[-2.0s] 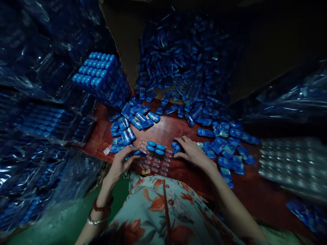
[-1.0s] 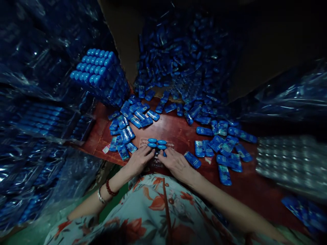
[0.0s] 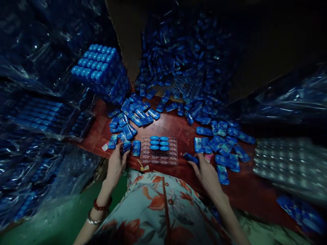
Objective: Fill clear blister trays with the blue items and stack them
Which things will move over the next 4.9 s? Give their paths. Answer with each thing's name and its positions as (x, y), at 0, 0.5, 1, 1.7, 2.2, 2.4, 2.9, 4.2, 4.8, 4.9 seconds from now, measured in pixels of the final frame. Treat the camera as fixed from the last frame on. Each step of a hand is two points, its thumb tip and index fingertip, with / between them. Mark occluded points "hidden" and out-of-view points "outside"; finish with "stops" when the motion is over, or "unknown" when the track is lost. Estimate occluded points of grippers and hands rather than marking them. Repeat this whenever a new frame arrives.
clear blister tray: (159, 151) (159, 151) (159, 151) (157, 147) (157, 139) stops
small blue bottle: (126, 146) (143, 147) (146, 149) (152, 147) (152, 139) stops
small blue bottle: (191, 159) (167, 154) (165, 154) (162, 148) (162, 140) stops
small blue bottle: hidden hidden hidden (135, 146) (136, 145) (136, 147) (153, 145) stops
small blue bottle: (198, 145) (198, 145) (198, 145) (198, 145) (198, 144) (188, 147) (173, 147) (161, 145) stops
small blue bottle: hidden hidden hidden hidden hidden hidden hidden (121, 129) (129, 136) (128, 138)
small blue bottle: hidden hidden hidden hidden hidden hidden hidden (195, 132) (182, 147) (183, 149)
left hand: (130, 151)/(125, 142) (147, 149)/(141, 141) (148, 152)/(144, 146) (152, 152)/(157, 148) (139, 146)/(135, 137) (139, 148)/(137, 139) (151, 149)/(154, 143) (127, 131)/(123, 122) (136, 143)/(134, 132) (133, 143)/(132, 133)
right hand: (189, 160)/(191, 156) (172, 157)/(166, 151) (172, 157)/(165, 157) (163, 151)/(159, 149) (196, 146)/(201, 141) (190, 151)/(192, 146) (176, 150)/(173, 145) (195, 134)/(194, 127) (186, 143)/(185, 142) (186, 145)/(186, 143)

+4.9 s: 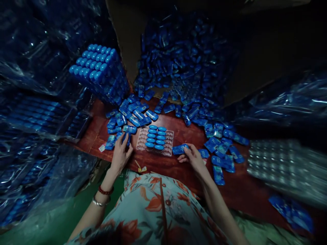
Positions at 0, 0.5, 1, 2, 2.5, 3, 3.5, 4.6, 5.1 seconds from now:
small blue bottle: (126, 139) (127, 147) (145, 153) stops
small blue bottle: (180, 150) (175, 157) (159, 154) stops
small blue bottle: hidden hidden hidden hidden (142, 116) (129, 122) (131, 131) (143, 129) (142, 129)
small blue bottle: hidden hidden hidden (185, 120) (184, 123) (183, 131) (185, 133) (170, 131) (170, 131)
left hand: (131, 144)/(129, 134) (130, 147)/(128, 140) (144, 155)/(150, 150) (146, 121)/(143, 116) (147, 117)/(147, 114) (133, 125)/(131, 119) (131, 134)/(132, 128) (137, 132)/(145, 132) (140, 129)/(145, 131)
right hand: (183, 146)/(182, 144) (178, 157)/(179, 153) (165, 156)/(160, 151) (182, 123)/(187, 118) (186, 126)/(185, 126) (186, 131)/(188, 126) (182, 134)/(184, 129) (169, 133)/(171, 132) (169, 134)/(171, 132)

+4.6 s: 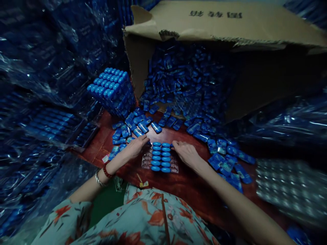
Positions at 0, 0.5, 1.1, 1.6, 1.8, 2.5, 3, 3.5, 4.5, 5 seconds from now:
small blue bottle: hidden hidden hidden (141, 121) (140, 121) (140, 149) (146, 147) stops
small blue bottle: hidden hidden (166, 127) (178, 130) (186, 158) (174, 151) (173, 150) stops
small blue bottle: hidden hidden hidden hidden hidden hidden (131, 142) (130, 140) (139, 157) (145, 154)
small blue bottle: hidden hidden hidden hidden hidden hidden hidden (151, 120) (181, 155) (172, 156)
left hand: (141, 144)/(149, 145) (145, 142)/(149, 144) (143, 134)/(143, 129) (150, 123)/(144, 121) (146, 125)/(146, 119) (140, 151)/(141, 147) (145, 151)/(151, 150) (136, 148)/(140, 142) (137, 157)/(138, 155) (141, 158)/(148, 152)
right hand: (173, 147)/(175, 146) (172, 148)/(174, 146) (164, 131)/(164, 128) (181, 133)/(180, 131) (190, 155)/(191, 153) (178, 155)/(169, 152) (173, 152)/(169, 145) (146, 130)/(146, 129) (182, 158)/(183, 153) (176, 160)/(169, 159)

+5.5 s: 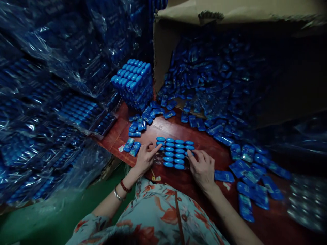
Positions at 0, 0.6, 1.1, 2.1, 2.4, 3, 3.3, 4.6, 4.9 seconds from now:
small blue bottle: (129, 145) (132, 149) (144, 153) (157, 153) (161, 149) (164, 146) (164, 146) hidden hidden
small blue bottle: (135, 148) (139, 152) (159, 169) (188, 159) (192, 154) (192, 154) (192, 154) hidden hidden
small blue bottle: hidden hidden hidden hidden hidden (183, 113) (182, 113) (165, 151) (167, 149)
small blue bottle: hidden hidden hidden hidden hidden (192, 118) (197, 121) (197, 162) (197, 162)
left hand: (154, 152)/(160, 145) (133, 152)/(132, 148) (143, 158)/(144, 154) (156, 157)/(162, 158) (160, 154)/(169, 147) (185, 123)/(188, 115) (182, 116)/(186, 114) (165, 157)/(167, 157) (161, 149)/(169, 147)
right hand: (189, 156)/(188, 151) (141, 151)/(137, 141) (164, 174)/(156, 157) (194, 164)/(184, 160) (196, 160)/(187, 151) (190, 120)/(193, 114) (197, 124)/(197, 118) (199, 165)/(189, 157) (209, 159)/(203, 150)

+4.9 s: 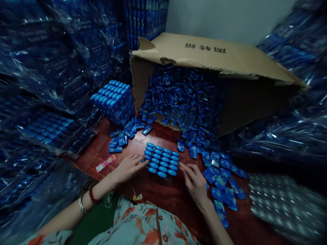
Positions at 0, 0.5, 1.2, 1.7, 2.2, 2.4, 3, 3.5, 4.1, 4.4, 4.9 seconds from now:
clear blister tray: (160, 162) (160, 162) (160, 162) (160, 162) (160, 162) (162, 160) (147, 145) (134, 132) (103, 85) stops
small blue bottle: hidden (147, 125) (131, 164) (145, 167) (144, 164) (143, 162) hidden hidden hidden hidden hidden
small blue bottle: (181, 146) (183, 145) (173, 181) (173, 177) (171, 177) (171, 176) hidden hidden hidden hidden hidden
left hand: (141, 162)/(149, 159) (148, 129)/(150, 126) (132, 164)/(128, 160) (138, 170)/(145, 166) (140, 167)/(150, 163) (140, 167)/(149, 164) unknown
right hand: (184, 168)/(178, 160) (185, 151)/(180, 142) (178, 186)/(174, 180) (177, 181)/(168, 179) (174, 182)/(170, 174) (178, 182)/(170, 173) unknown

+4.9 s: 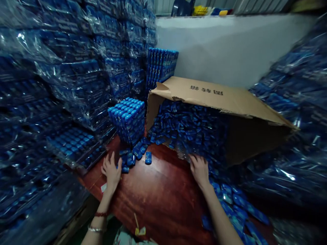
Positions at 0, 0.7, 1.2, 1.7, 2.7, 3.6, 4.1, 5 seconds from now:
clear blister tray: (187, 154) (182, 204) stops
small blue bottle: hidden hidden hidden hidden hidden (156, 164) (173, 187) (171, 192)
small blue bottle: hidden hidden hidden hidden (182, 185) (184, 183) (190, 212) (179, 198)
left hand: (122, 158)/(116, 152) (146, 150)/(144, 145) (129, 150)/(125, 148) (159, 163)/(160, 153) (171, 179)/(173, 173) (158, 165)/(157, 164) (175, 189)/(174, 186) (167, 195)/(176, 195)
right hand: (192, 161)/(186, 154) (189, 164)/(188, 157) (177, 139)/(178, 136) (173, 170)/(172, 160) (187, 189)/(184, 179) (189, 188)/(187, 181) (197, 216)/(192, 210) (186, 204)/(176, 196)

